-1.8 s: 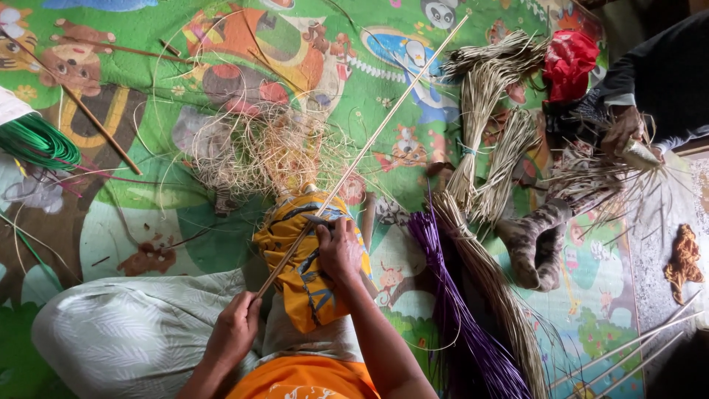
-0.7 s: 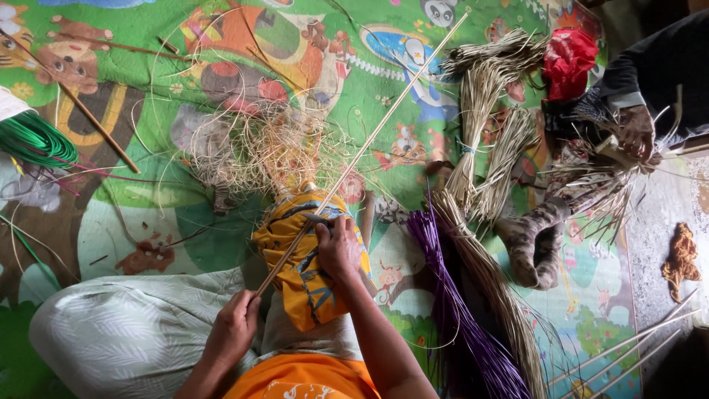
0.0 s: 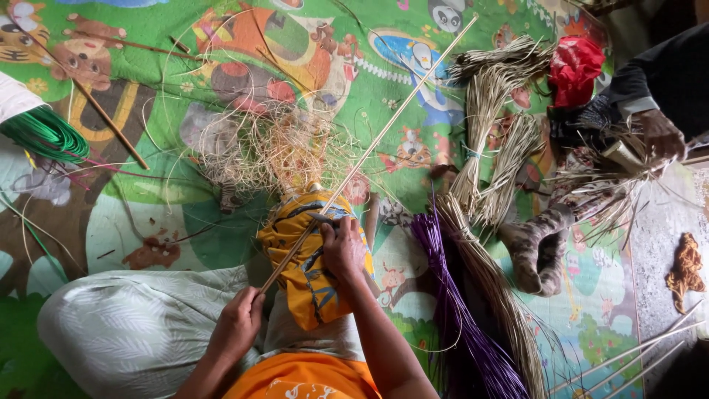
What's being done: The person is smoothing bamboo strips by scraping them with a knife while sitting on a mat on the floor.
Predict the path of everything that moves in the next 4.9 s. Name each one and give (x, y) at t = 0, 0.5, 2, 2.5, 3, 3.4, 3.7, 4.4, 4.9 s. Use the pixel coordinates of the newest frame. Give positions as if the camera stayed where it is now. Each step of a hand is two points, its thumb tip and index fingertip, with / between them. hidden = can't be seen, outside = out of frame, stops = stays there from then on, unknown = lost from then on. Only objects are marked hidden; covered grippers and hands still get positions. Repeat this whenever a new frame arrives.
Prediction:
long thin bamboo strip: (364, 156) (363, 157) (306, 187) stops
curved knife with wooden handle: (337, 227) (338, 227) (342, 235) (346, 241) (356, 256) (358, 258) (357, 251) stops
right hand: (324, 226)/(335, 228) (325, 225)/(336, 227) (320, 221)/(336, 223) (315, 236)/(339, 228) (326, 232)/(345, 231) (333, 232)/(353, 228) (332, 225)/(351, 220) (328, 231)/(342, 225) (329, 231)/(344, 228)

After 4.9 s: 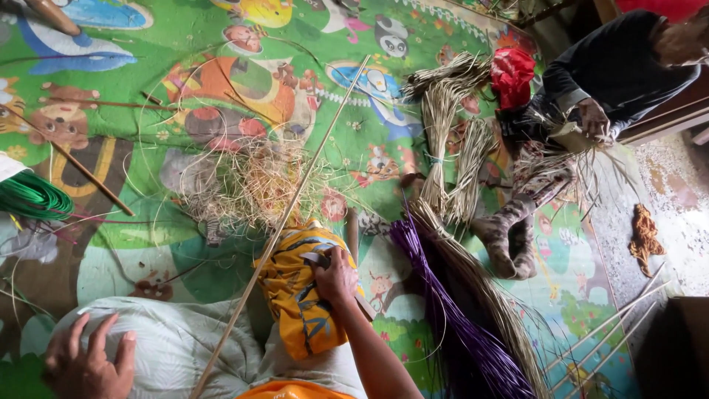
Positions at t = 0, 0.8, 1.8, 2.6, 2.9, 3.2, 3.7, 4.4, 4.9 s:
curved knife with wooden handle: (341, 278) (341, 281) (341, 283) (341, 283) (341, 283) (341, 281) (342, 281) (418, 251) (325, 307)
left hand: (130, 335)/(111, 319) (129, 338)/(111, 324) (128, 338)/(112, 325) (123, 339)/(110, 324) (125, 337)/(112, 322) (124, 335)/(114, 328) (128, 313)/(109, 314) stops
right hand: (313, 262)/(328, 256) (315, 265)/(328, 257) (315, 267)/(326, 258) (311, 266)/(326, 259) (311, 266)/(326, 260) (312, 266)/(326, 258) (316, 275)/(325, 260) (398, 263)/(381, 252) (329, 269)/(305, 275)

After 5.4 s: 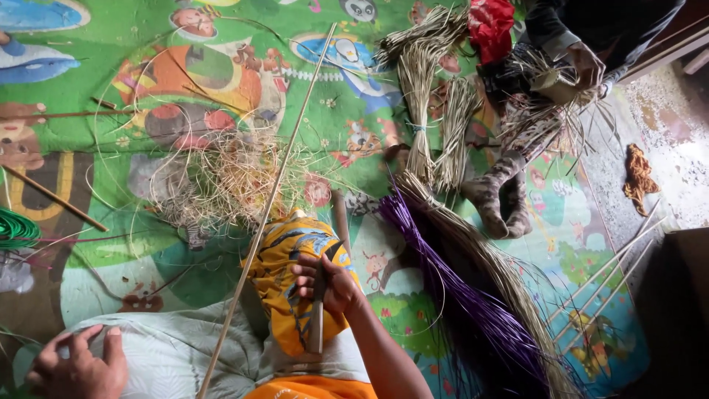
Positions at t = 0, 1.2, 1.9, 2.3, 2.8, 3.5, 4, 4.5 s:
long thin bamboo strip: (267, 211) (267, 211) (271, 185) (285, 180) (292, 185) (287, 184) (328, 162) (313, 137)
curved knife with wooden handle: (319, 290) (321, 304) (340, 305) (354, 335) (377, 382) (297, 322) (279, 275) (267, 281)
left hand: (116, 330)/(95, 335) (223, 342)/(209, 327) (212, 349)/(205, 335) (212, 353)/(205, 339) (214, 356)/(208, 342) (216, 351)/(211, 337) (234, 348)/(234, 327) (238, 332)/(238, 314)
right hand: (326, 253)/(300, 259) (319, 270)/(313, 278) (340, 337)/(333, 353) unknown

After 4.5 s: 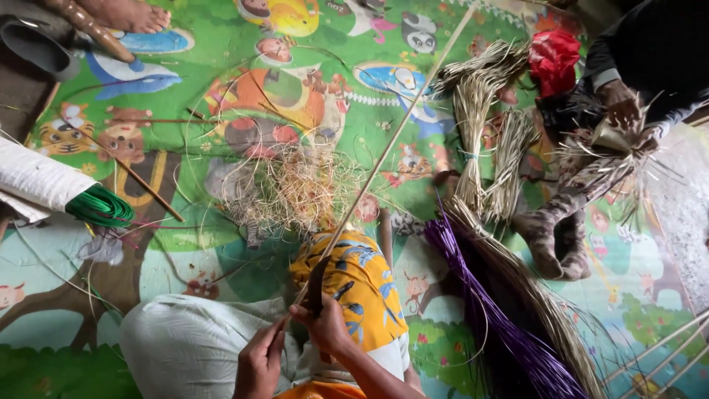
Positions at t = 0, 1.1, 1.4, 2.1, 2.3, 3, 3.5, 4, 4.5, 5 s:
long thin bamboo strip: (379, 164) (381, 196) (379, 190) (375, 197) (372, 201) (372, 198) (370, 198) (361, 191) (350, 195) (356, 179)
curved knife with wooden handle: (316, 294) (356, 310) (362, 289) (523, 236) (534, 128) (443, 156) (357, 207) (338, 286) (342, 302) (348, 296)
left hand: (284, 337)/(286, 319) (278, 347)/(278, 348) (272, 332)/(269, 341) (255, 340)/(259, 348) (253, 343)/(258, 350) (251, 342)/(254, 352) (254, 339)/(260, 344) (253, 333)/(254, 336) (255, 347)/(254, 344) (279, 322)/(280, 321)
right hand: (294, 312)/(302, 313) (348, 292)/(335, 294) (358, 280)/(343, 277) (551, 220)/(540, 224) (530, 126)/(540, 108) (441, 170)/(454, 148) (353, 215)/(364, 190) (328, 286)/(336, 283) (334, 273)/(330, 279) (337, 264)/(330, 271)

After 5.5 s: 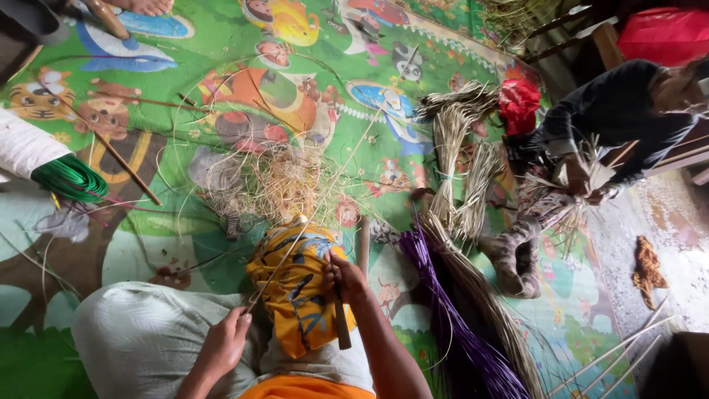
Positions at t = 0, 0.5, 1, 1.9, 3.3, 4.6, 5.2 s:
long thin bamboo strip: (332, 183) (322, 195) (335, 183) (337, 183) (351, 177) (347, 205) (344, 217)
curved knife with wooden handle: (336, 288) (321, 293) (310, 290) (313, 289) (328, 306) (333, 311) (335, 308)
left hand: (247, 320)/(249, 314) (241, 322)/(249, 327) (238, 324)/(251, 331) (243, 335)/(249, 327) (297, 282)/(299, 288) (289, 294)/(292, 306) (255, 346)/(262, 347)
right hand: (333, 249)/(329, 261) (308, 261)/(297, 255) (297, 257)/(293, 254) (297, 261)/(291, 257) (304, 277)/(300, 264) (309, 279)/(309, 268) (310, 276)/(309, 265)

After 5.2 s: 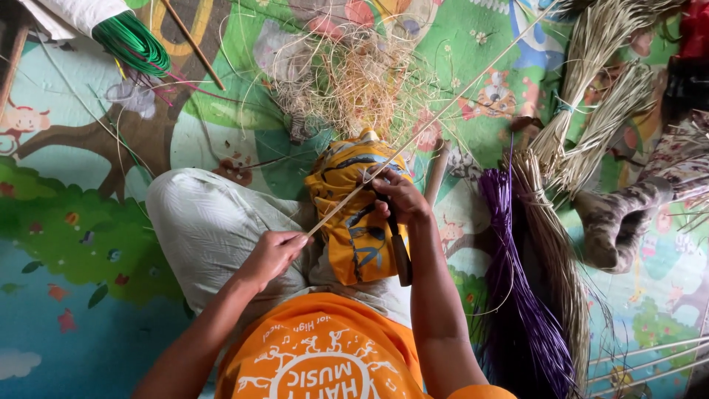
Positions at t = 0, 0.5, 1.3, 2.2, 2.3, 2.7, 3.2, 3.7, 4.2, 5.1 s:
long thin bamboo strip: (432, 120) (389, 159) (443, 108) (375, 175) (372, 176) (387, 164) (383, 163) (357, 190) (328, 216) (330, 213)
curved knife with wooden handle: (392, 222) (394, 220) (391, 222) (396, 218) (396, 217) (395, 221) (393, 223) (395, 221) (394, 218) (403, 210)
left hand: (306, 239)/(312, 240) (213, 321)/(229, 317) (346, 197)/(350, 192) (193, 341)/(210, 333) (192, 346)/(209, 339) (352, 195)/(354, 189) (346, 199)/(349, 191) (262, 286)/(273, 275) (240, 293)/(261, 295) (299, 251)/(307, 236)
right hand: (373, 181)/(374, 167) (379, 180)/(375, 170) (374, 181)/(375, 167) (380, 178)/(376, 168) (380, 177)/(375, 166) (377, 179)/(379, 165) (370, 184)/(370, 170) (379, 182)/(372, 169) (381, 176)/(374, 167) (384, 164)/(380, 152)

